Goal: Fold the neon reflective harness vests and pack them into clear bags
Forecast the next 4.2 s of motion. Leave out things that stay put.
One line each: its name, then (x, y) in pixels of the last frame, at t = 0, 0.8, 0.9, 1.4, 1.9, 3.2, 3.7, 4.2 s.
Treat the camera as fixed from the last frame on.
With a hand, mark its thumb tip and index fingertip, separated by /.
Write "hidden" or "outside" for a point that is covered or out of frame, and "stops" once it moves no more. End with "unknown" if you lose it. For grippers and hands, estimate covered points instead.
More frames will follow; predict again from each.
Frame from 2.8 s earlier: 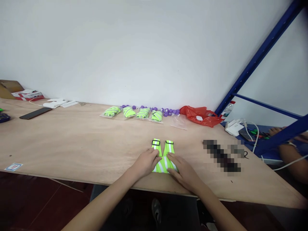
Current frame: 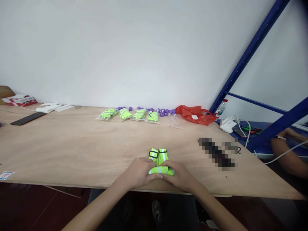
neon reflective harness vest: (160, 164) (158, 161) (158, 161) (159, 160) (157, 155) (159, 141) (162, 138) (164, 136)
left hand: (163, 176)/(159, 170) (160, 153)/(154, 149) (160, 153)/(153, 148) (160, 152)/(152, 150) (158, 153)/(153, 151) (159, 148)/(158, 137) (163, 144)/(161, 136) (165, 140)/(166, 133)
right hand: (159, 174)/(159, 170) (157, 152)/(157, 155) (157, 151)/(157, 155) (159, 150)/(159, 148) (160, 149)/(162, 151) (157, 150)/(156, 135) (160, 147)/(160, 131) (162, 142)/(163, 131)

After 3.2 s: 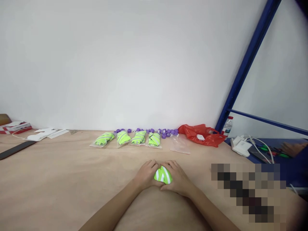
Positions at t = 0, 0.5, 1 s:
neon reflective harness vest: (163, 175) (167, 171) (169, 168)
left hand: (164, 186)/(161, 169) (169, 180)/(166, 168) (170, 175)/(171, 164)
right hand: (162, 190)/(159, 166) (165, 184)/(164, 160) (167, 177)/(167, 160)

